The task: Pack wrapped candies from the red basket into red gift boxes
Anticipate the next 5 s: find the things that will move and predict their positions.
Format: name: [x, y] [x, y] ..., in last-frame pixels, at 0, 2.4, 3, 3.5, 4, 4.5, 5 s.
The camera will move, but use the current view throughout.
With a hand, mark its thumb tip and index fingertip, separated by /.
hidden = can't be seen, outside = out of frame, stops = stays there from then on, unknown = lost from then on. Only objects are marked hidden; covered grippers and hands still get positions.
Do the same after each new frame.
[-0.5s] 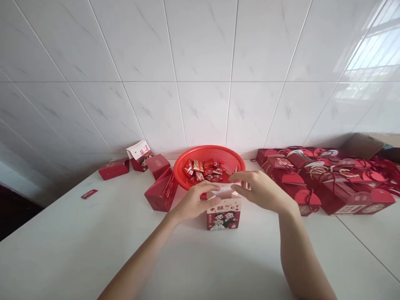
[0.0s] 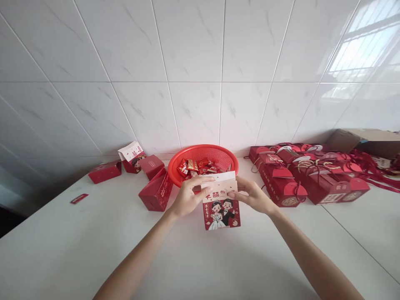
red gift box with cartoon wedding couple: [221, 203] [358, 214] stops
red floral gift box with gold characters: [156, 192] [158, 194] [157, 196] [171, 200] [214, 200] [216, 207] [211, 210]
left hand: [213, 188]/[215, 179] [167, 164]/[170, 162] [172, 176]/[163, 169] [162, 199]/[174, 167] [208, 207]/[212, 191] [212, 208]/[213, 195] [204, 173]/[204, 170]
right hand: [229, 196]/[221, 182] [350, 174]/[357, 170] [244, 180]/[241, 176] [211, 188]/[208, 176] [227, 183]/[228, 194] [226, 195]/[224, 197] [217, 194]/[217, 198]

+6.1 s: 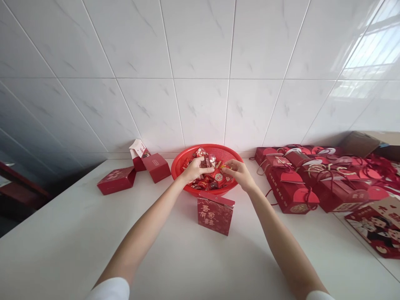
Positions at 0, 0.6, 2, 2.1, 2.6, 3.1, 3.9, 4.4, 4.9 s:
red floral gift box with gold characters: [215, 214] [215, 214] [215, 214] [215, 214] [215, 214] [215, 214] [222, 219] stops
bunch of red and yellow wrapped candies: [221, 167] [223, 168] [227, 161] [228, 161] [226, 162] [238, 158] [231, 186] [230, 190] [231, 189]
left hand: [218, 170]/[214, 163] [216, 169]/[214, 160] [210, 180]/[211, 178] [213, 177]/[211, 178] [218, 161]/[217, 157] [210, 193]/[210, 197] [221, 212]/[222, 192] [220, 213]/[223, 189] [221, 216]/[224, 193]
right hand: [221, 168]/[224, 168] [221, 170]/[226, 167] [225, 162]/[229, 164] [226, 162]/[230, 163] [224, 162]/[226, 160] [236, 159]/[237, 157] [226, 192]/[223, 190] [227, 193]/[225, 200] [224, 194]/[232, 197]

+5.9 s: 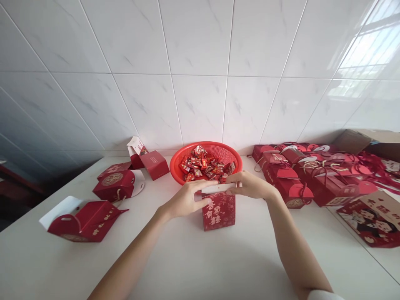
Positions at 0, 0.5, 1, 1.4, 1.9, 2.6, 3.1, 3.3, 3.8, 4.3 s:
red floral gift box with gold characters: [219, 208] [223, 209] [224, 210] [222, 203] [328, 224] [348, 217] [366, 212] stops
red gift box with arched flaps and white interior: [154, 164] [154, 164] [154, 164] [154, 164] [154, 164] [154, 164] [154, 164] [155, 165] [163, 138] [217, 197]
left hand: [211, 199]/[219, 181] [209, 188]/[213, 180] [209, 192]/[214, 182] [211, 182]/[211, 188] [209, 181]/[211, 182] [209, 183]/[212, 188] [166, 142]/[168, 143] [181, 144]/[181, 142] [155, 139]/[153, 119] [198, 208]/[211, 164]
right hand: [226, 191]/[231, 193] [225, 177]/[236, 186] [225, 182]/[225, 185] [226, 179]/[225, 183] [362, 206]/[350, 209] unknown

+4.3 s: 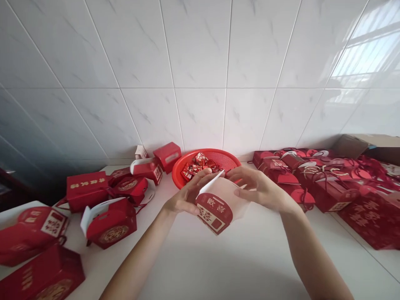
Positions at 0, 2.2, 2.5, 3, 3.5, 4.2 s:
red gift box with arched flaps and white interior: [219, 203] [216, 229] stops
bunch of small red wrapped candies: hidden [222, 168] [223, 166] [221, 164] [233, 159] [234, 161]
left hand: [200, 214]/[212, 171] [227, 185]/[225, 181] [217, 182]/[217, 180] [226, 171]/[224, 164] [210, 176]/[219, 168] [217, 180]/[221, 174]
right hand: [233, 190]/[225, 179] [220, 165]/[220, 164] [222, 165]/[223, 164] [220, 164]/[220, 163] [230, 155]/[232, 156] [232, 156]/[235, 157]

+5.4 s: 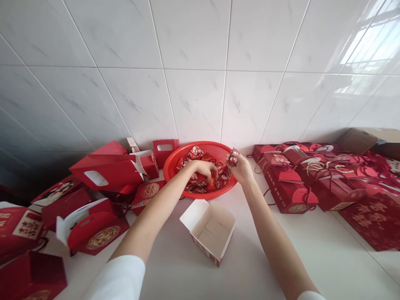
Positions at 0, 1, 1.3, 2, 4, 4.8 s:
left hand: [210, 185]/[215, 182] [215, 158]/[215, 162] [212, 169]/[212, 168] [216, 156]/[217, 155] [213, 168]/[212, 167] [211, 159]/[215, 158]
right hand: [230, 152]/[234, 154] [229, 151]/[230, 154] [230, 152]/[231, 154] [227, 153]/[227, 155] [225, 153]/[226, 152] [225, 151]/[225, 152]

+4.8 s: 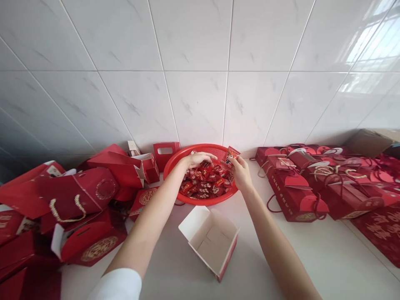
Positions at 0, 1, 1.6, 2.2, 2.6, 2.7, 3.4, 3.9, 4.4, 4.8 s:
bunch of small red wrapped candies: [231, 156] [230, 156] [229, 157] [227, 163] [190, 170] [193, 174] [203, 174] [208, 175] [210, 198] [226, 255]
long pale pink floral candy packet: hidden hidden [211, 164] [212, 164] [202, 146] [208, 149] [228, 163] [229, 170] [230, 181] [222, 201]
left hand: [213, 162]/[218, 161] [197, 185]/[198, 181] [209, 155]/[210, 160] [207, 159]/[206, 163] [194, 157]/[193, 158] [199, 160]/[198, 162] [217, 172]/[216, 170] [207, 172]/[212, 164] [214, 204]/[220, 190] [203, 219]/[204, 214]
right hand: [228, 155]/[227, 156] [226, 157]/[226, 156] [225, 156]/[224, 157] [228, 159]/[225, 159] [216, 168]/[218, 166] [216, 164]/[215, 161] [234, 150]/[230, 159] [232, 152]/[230, 162] [229, 159]/[227, 169] [217, 180]/[221, 188]

